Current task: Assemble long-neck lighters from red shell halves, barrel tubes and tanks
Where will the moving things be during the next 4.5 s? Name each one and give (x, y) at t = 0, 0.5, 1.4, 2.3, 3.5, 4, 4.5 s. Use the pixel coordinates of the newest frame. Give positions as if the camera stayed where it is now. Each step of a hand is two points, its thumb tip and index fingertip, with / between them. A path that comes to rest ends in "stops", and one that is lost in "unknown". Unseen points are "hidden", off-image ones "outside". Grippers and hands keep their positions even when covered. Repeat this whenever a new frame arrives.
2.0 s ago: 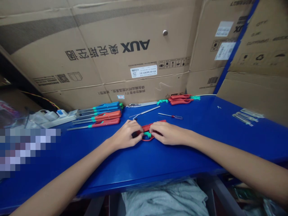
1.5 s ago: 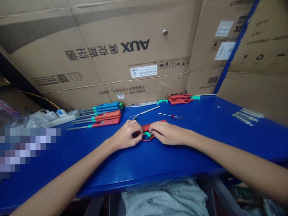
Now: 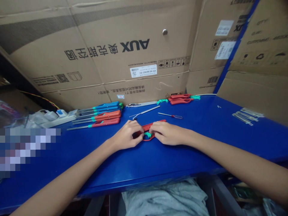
green plastic trigger: (148, 134) (148, 135) (144, 139) stops
metal barrel tube with white wire: (148, 110) (148, 110) (148, 110) (151, 117) (139, 127) (137, 129) (134, 128)
left hand: (143, 135)/(144, 136) (141, 135)/(142, 137) (132, 124)/(132, 118) (142, 127)/(145, 123) (140, 126)/(142, 124) (140, 129)/(142, 127) (141, 130)/(142, 124)
right hand: (155, 133)/(152, 137) (155, 133)/(151, 138) (155, 133)/(148, 136) (149, 132)/(144, 126) (153, 115)/(154, 113) (150, 123)/(151, 122) (147, 123)/(152, 129)

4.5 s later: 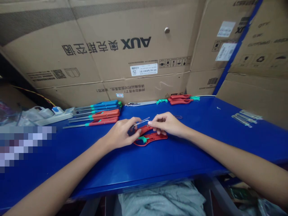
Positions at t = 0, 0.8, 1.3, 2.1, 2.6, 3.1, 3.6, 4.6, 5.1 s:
metal barrel tube with white wire: (133, 127) (131, 135) (131, 137) (130, 135) (128, 134) (115, 142) (115, 144) (122, 144) (116, 146)
left hand: (140, 130)/(142, 124) (135, 135)/(140, 137) (136, 137)/(140, 138) (138, 135)/(140, 133) (139, 126)/(139, 135) (140, 128)/(138, 133) (140, 134)/(139, 135) (138, 142)/(142, 140) (134, 139)/(137, 139)
right hand: (147, 123)/(152, 129) (148, 134)/(157, 138) (148, 136)/(158, 139) (148, 132)/(152, 136) (149, 133)/(148, 132) (148, 133)/(149, 134) (149, 136)/(155, 140) (157, 141)/(156, 142) (155, 138)/(155, 140)

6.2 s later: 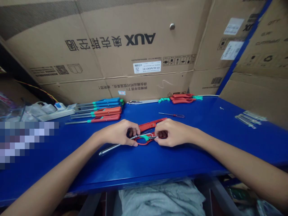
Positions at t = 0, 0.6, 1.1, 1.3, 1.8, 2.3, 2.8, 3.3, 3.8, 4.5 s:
green plastic trigger: (145, 137) (144, 134) (145, 133) (144, 133) (144, 133) stops
metal barrel tube with white wire: (115, 146) (126, 135) (134, 133) stops
left hand: (139, 146)/(139, 137) (137, 140)/(138, 134) (146, 137)/(145, 134) (145, 136)/(144, 134) (143, 136)/(143, 133) stops
right hand: (158, 140)/(159, 141) (157, 137)/(155, 138) (158, 137)/(158, 138) (157, 137)/(157, 138) (155, 134)/(156, 138) (154, 133)/(155, 137) (153, 129)/(156, 135) (153, 132)/(154, 136) stops

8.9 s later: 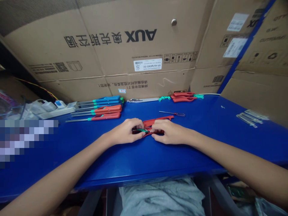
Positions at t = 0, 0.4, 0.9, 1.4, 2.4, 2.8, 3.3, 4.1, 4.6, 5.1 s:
green plastic trigger: (143, 130) (144, 130) (145, 134) (147, 134) (147, 137) (148, 135) (149, 135) (151, 135) stops
metal barrel tube with white wire: (133, 131) (134, 130) (134, 133) (134, 134) (115, 146) (115, 146) (116, 145) (129, 134) stops
left hand: (144, 133)/(143, 132) (146, 134)/(142, 134) (147, 139)/(146, 136) (148, 138)/(148, 136) (145, 142)/(144, 137) (140, 137)/(143, 136) (142, 134)/(144, 135) (133, 136)/(139, 135) (134, 136)/(139, 135) (139, 134)/(140, 134)
right hand: (154, 135)/(156, 137) (154, 136)/(155, 139) (153, 138)/(156, 133) (156, 138)/(157, 134) (155, 139)/(151, 133) (156, 138)/(155, 134) stops

